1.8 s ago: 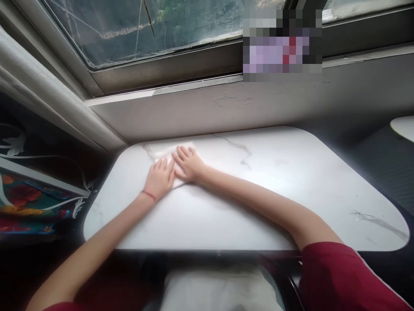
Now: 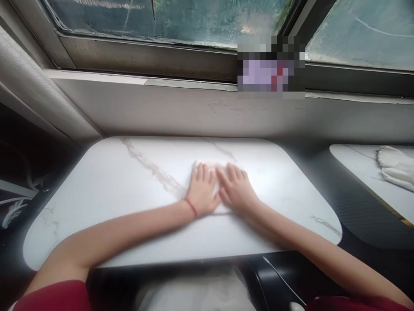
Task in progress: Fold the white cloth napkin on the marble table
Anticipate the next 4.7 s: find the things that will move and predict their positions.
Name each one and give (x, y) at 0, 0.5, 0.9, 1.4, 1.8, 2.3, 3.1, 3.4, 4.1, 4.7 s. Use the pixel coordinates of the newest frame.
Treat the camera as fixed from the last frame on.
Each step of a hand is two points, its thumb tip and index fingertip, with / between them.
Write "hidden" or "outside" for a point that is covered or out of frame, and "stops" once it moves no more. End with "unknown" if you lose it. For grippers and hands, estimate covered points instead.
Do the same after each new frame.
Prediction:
folded white cloth napkin: (217, 187) (239, 185) (237, 154) (260, 180) (300, 199) (259, 155) (212, 184) (194, 169) (147, 168) (78, 191)
left hand: (218, 193)/(213, 172) (239, 190)/(236, 169) (237, 156)/(232, 143) (262, 185)/(259, 167) (297, 208)/(295, 186) (260, 160)/(257, 147) (210, 188)/(209, 169) (194, 173)/(192, 156) (143, 172)/(145, 157) (79, 195)/(75, 179)
right hand: (221, 186)/(217, 169) (244, 182)/(239, 168) (240, 150)/(238, 141) (267, 179)/(267, 167) (305, 200)/(302, 187) (264, 154)/(262, 146) (213, 182)/(216, 166) (196, 167)/(199, 154) (148, 166)/(153, 153) (81, 187)/(82, 173)

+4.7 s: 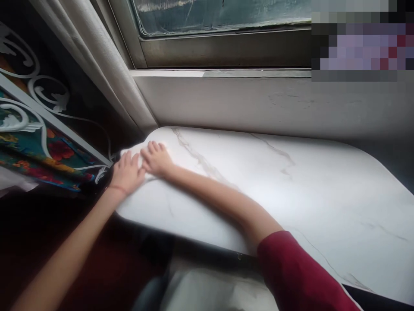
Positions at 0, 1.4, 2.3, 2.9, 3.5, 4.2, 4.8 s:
folded white cloth napkin: (141, 164) (229, 143) (256, 205) (273, 143) (287, 180) (333, 157) (333, 149)
left hand: (142, 167)/(139, 154) (227, 145)/(225, 132) (251, 214)/(253, 187) (271, 145)/(270, 134) (284, 184)/(283, 165) (330, 163)/(329, 147) (327, 151)/(325, 137)
right hand: (144, 161)/(144, 151) (232, 142)/(231, 132) (256, 214)/(258, 187) (275, 146)/(278, 134) (292, 184)/(295, 167) (334, 162)/(337, 148) (334, 149)/(339, 137)

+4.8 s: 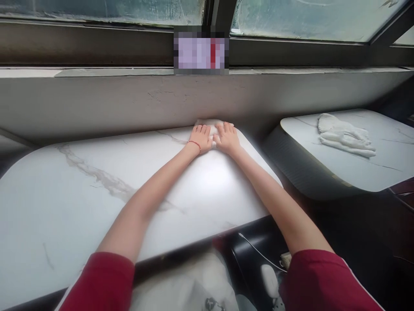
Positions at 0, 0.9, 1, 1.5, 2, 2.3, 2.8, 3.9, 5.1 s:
folded white cloth napkin: (214, 135) (229, 140) (221, 133) (206, 180) (166, 162) (145, 149) (143, 159) (92, 162) (37, 244)
left hand: (210, 137)/(208, 127) (225, 146)/(226, 135) (217, 138)/(218, 128) (199, 182)/(202, 165) (163, 171)/(162, 156) (144, 156)/(141, 139) (139, 170)/(138, 154) (88, 168)/(85, 156) (30, 255)/(29, 231)
right hand: (214, 135)/(216, 125) (231, 145)/(236, 135) (223, 137)/(228, 128) (208, 181)/(214, 165) (170, 164)/(172, 149) (150, 148)/(151, 138) (146, 162)/(149, 150) (96, 161)/(98, 150) (33, 251)/(44, 214)

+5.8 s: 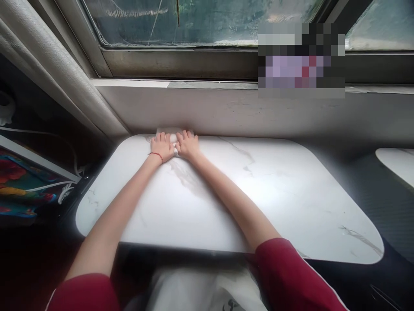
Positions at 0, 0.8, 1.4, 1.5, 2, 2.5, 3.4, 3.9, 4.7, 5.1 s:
folded white cloth napkin: (174, 143) (194, 172) (218, 146) (219, 147) (228, 172) (266, 198) (269, 173) (337, 203) (282, 148) (296, 179)
left hand: (172, 144)/(170, 136) (195, 170)/(194, 160) (220, 144)/(217, 137) (220, 145)/(217, 137) (235, 166)/(230, 160) (273, 198)/(275, 183) (273, 172)/(265, 155) (339, 206)/(336, 184) (285, 146)/(280, 137) (297, 178)/(291, 163)
right hand: (179, 143)/(179, 135) (197, 172)/(197, 160) (222, 145)/(220, 137) (222, 145)/(220, 138) (236, 172)/(236, 167) (276, 194)/(273, 173) (277, 167)/(275, 153) (346, 202)/(345, 183) (289, 142)/(287, 133) (305, 178)/(304, 163)

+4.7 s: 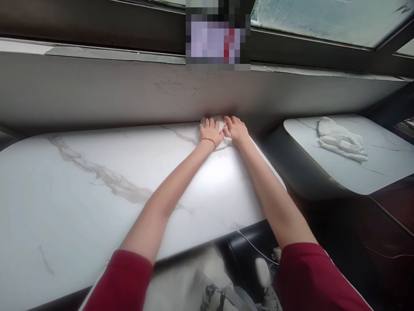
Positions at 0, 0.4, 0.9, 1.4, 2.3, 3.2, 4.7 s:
folded white cloth napkin: (221, 133) (232, 161) (233, 164) (202, 137) (170, 166) (138, 207) (61, 211)
left hand: (221, 131)/(217, 123) (232, 161)/(227, 147) (230, 162)/(228, 151) (198, 138)/(197, 128) (167, 169)/(165, 153) (134, 210)/(131, 192) (49, 221)/(52, 209)
right hand: (225, 127)/(223, 118) (238, 159)/(236, 145) (235, 161)/(236, 149) (205, 135)/(207, 126) (175, 166)/(173, 150) (143, 203)/(141, 179) (68, 211)/(70, 184)

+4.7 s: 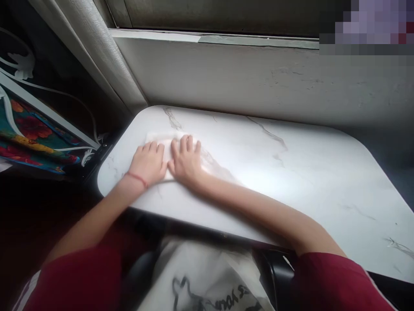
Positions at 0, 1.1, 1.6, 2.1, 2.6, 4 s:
folded white cloth napkin: (168, 156) (182, 115) (186, 127) (188, 195) (230, 129) (263, 196)
left hand: (163, 160)/(163, 153) (180, 115)/(178, 103) (184, 134)/(179, 120) (186, 195)/(184, 170) (228, 132)/(226, 118) (272, 208)/(280, 182)
right hand: (172, 158)/(175, 140) (184, 114)/(185, 106) (188, 129)/(188, 118) (187, 196)/(184, 169) (232, 129)/(228, 118) (272, 200)/(271, 173)

